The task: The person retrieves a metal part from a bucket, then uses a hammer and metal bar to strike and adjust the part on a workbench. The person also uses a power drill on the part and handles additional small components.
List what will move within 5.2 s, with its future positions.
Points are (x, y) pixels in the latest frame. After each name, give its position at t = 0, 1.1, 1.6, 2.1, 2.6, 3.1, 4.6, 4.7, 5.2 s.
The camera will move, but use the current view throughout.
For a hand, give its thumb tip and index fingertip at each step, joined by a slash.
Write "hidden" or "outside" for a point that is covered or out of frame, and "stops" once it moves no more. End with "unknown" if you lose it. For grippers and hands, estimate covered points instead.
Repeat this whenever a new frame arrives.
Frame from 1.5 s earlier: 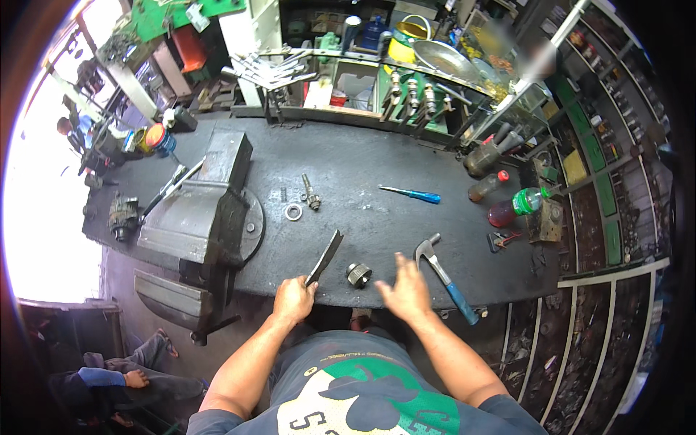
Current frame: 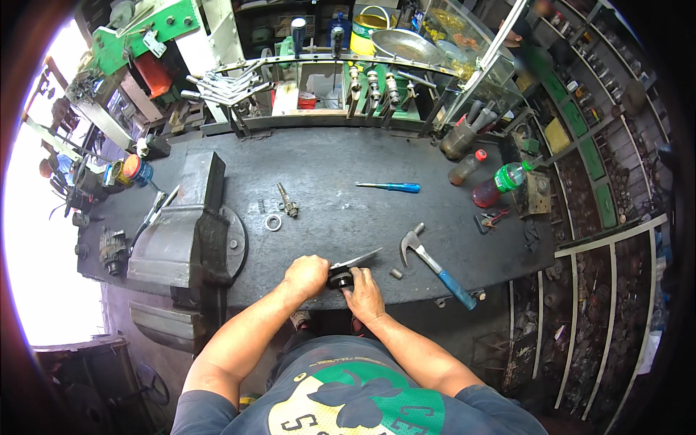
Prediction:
blue-handled claw hammer: (433, 264) (433, 264) (433, 264) (433, 264) (425, 256) (409, 255) (432, 254) (380, 290) (425, 242)
flat notched metal plate: (355, 261) (321, 254) (346, 261) (351, 267) (360, 271) (364, 272) (364, 274) (376, 273) (364, 274)
left hand: (324, 275)/(321, 274) (318, 290)/(327, 275) (317, 282)/(325, 270) (315, 283)/(316, 280) (322, 281)/(322, 280) stops
right hand: (343, 290)/(351, 270) (338, 290)/(355, 280) (336, 291)/(356, 283) (377, 273)/(391, 264) (414, 262)/(424, 254) (387, 276)/(397, 261) (385, 272)/(394, 263) (374, 294)/(385, 288) (381, 266)/(393, 257)

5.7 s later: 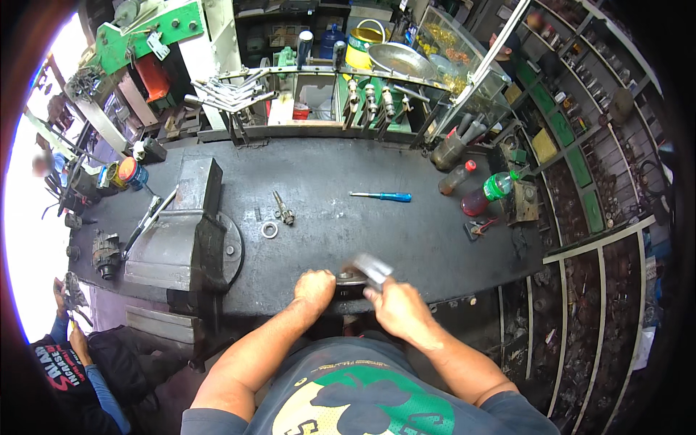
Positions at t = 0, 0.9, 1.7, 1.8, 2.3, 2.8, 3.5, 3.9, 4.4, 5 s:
blue-handled claw hammer: (375, 278) (380, 285) (376, 295) (373, 295) (381, 289) (377, 294) (391, 277) (386, 286) (388, 277) (376, 292)
flat notched metal plate: (348, 283) (350, 279) (370, 279) (350, 282) stops
right hand: (369, 292)/(382, 288) (373, 300)/(386, 297) (371, 306)/(384, 301) (370, 306)/(381, 297) (372, 301)/(385, 299) (375, 305)/(389, 300) (373, 293)/(385, 290) (371, 300)/(383, 296) (373, 291)/(385, 292) (374, 302)/(385, 297)

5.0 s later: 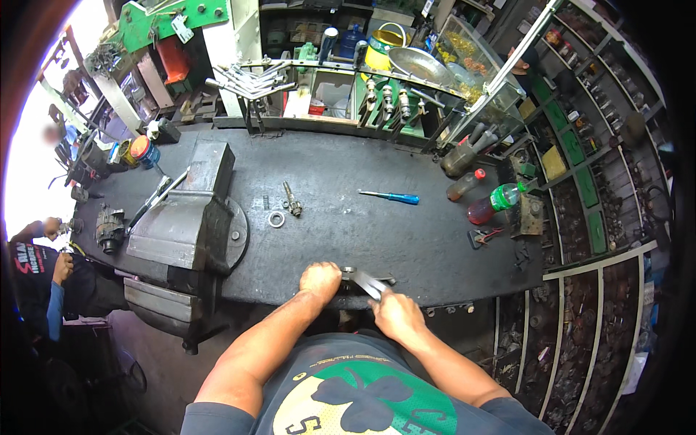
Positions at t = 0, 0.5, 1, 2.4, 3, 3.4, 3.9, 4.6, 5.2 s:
blue-handled claw hammer: (374, 289) (379, 284) (374, 293) (417, 282) (417, 282) (417, 282) (412, 271) (384, 238) (367, 262)
flat notched metal plate: (355, 278) (351, 276) (364, 273) (309, 270) (330, 259) (334, 270) (340, 268) (345, 275) (337, 274)
round metal clutch gear: (349, 286) (349, 286) (349, 286) (339, 286) (328, 284) stops
steel ball bearing: (349, 269) (349, 269) (349, 269) (339, 277) (324, 273) (322, 269) (328, 269) stops
left hand: (328, 276)/(325, 272) (328, 277)/(325, 273) (328, 275)/(325, 271) (295, 300)/(293, 290) (300, 279)/(305, 271) (299, 280)/(300, 275) (305, 279)/(304, 278) stops
right hand: (372, 298)/(383, 295) (373, 297)/(386, 295) (371, 306)/(385, 307) (336, 296)/(352, 275) (337, 290)/(334, 275) (344, 292)/(347, 280) (406, 276)/(417, 269) (372, 266)/(383, 258) (360, 279)/(370, 273)

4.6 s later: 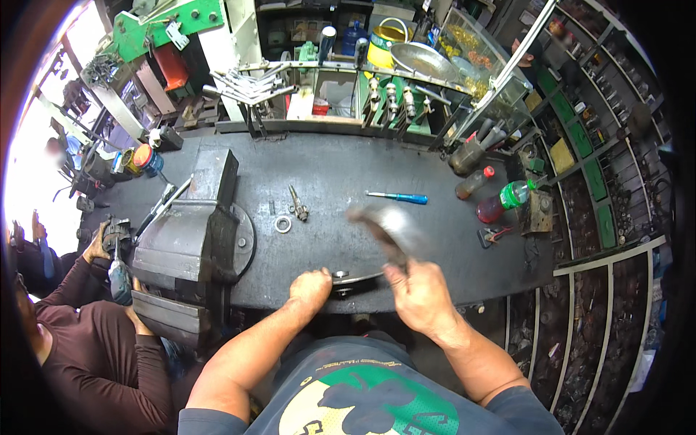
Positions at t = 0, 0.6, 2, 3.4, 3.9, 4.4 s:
blue-handled claw hammer: (396, 246) (379, 271) (425, 259) (389, 285) stops
flat notched metal plate: (357, 278) (349, 277) (319, 262) (280, 294) (355, 253) (370, 236)
left hand: (321, 282)/(319, 279) (321, 282)/(319, 278) (293, 289)/(295, 276) (278, 314)/(280, 299) (275, 357)/(272, 361) (323, 423)/(325, 418)
right hand: (384, 274)/(395, 265) (371, 286)/(382, 279) (423, 268)/(433, 256) (304, 275)/(296, 248) (382, 258)/(392, 254) (387, 246)/(398, 232)

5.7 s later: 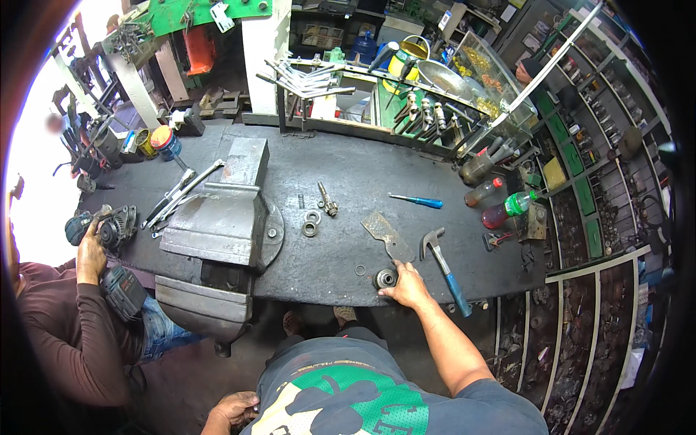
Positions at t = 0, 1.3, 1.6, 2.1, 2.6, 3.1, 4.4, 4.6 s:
round metal clutch gear: (386, 279) (385, 281) (385, 281) (389, 280) (375, 256) (254, 229) (215, 250) (208, 249)
bench vise handle: hidden hidden hidden hidden hidden (230, 354) (289, 345) (223, 346)
left hand: (258, 401)/(261, 400) (292, 418)/(295, 416) (274, 401)/(274, 398) (241, 373)/(244, 352) (266, 391)/(250, 357) (219, 374)/(227, 350) (294, 372)/(290, 334) (256, 364)/(233, 329)
right hand: (381, 291)/(395, 262) (327, 205)/(331, 182) (375, 260)/(380, 237) (390, 297)/(397, 266) (365, 267)/(369, 245) (251, 255)/(250, 198) (228, 283)/(211, 229) (217, 276)/(205, 227)

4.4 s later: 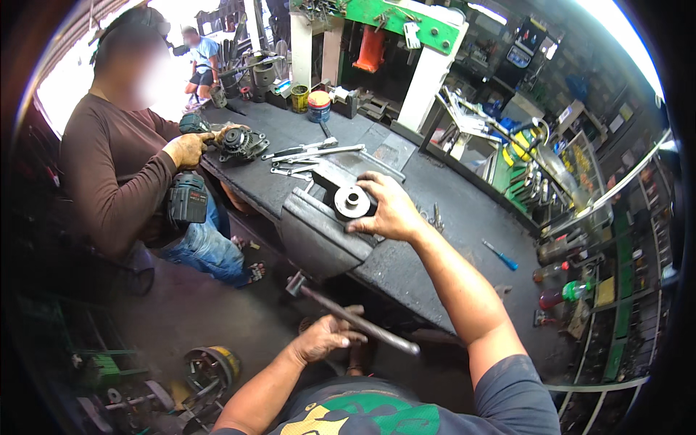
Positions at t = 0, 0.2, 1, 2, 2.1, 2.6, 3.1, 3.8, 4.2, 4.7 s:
round metal clutch gear: (352, 201) (343, 196) (339, 199) (328, 192) (326, 191) (311, 194) (291, 192) (299, 183) (296, 167) (290, 165)
bench vise handle: (353, 319) (302, 282) (345, 322) (272, 293) (270, 290) hidden hidden (304, 290) stops
left hand: (347, 342)/(358, 310) (318, 318)/(319, 276) (326, 337)/(337, 313) (271, 305)/(266, 289) (268, 297)/(262, 281) (311, 223)/(295, 182) (317, 213)/(304, 164) (319, 198)/(293, 155) (302, 183)/(309, 165) (300, 181)/(292, 153)
right hand: (348, 232)/(356, 184) (341, 223)/(351, 180) (339, 223)/(350, 184) (337, 215)/(345, 181) (336, 214)/(344, 181) (325, 222)/(336, 184) (372, 316)/(391, 285) (345, 383)/(356, 364) (319, 393)/(329, 377) (323, 395)/(335, 379)

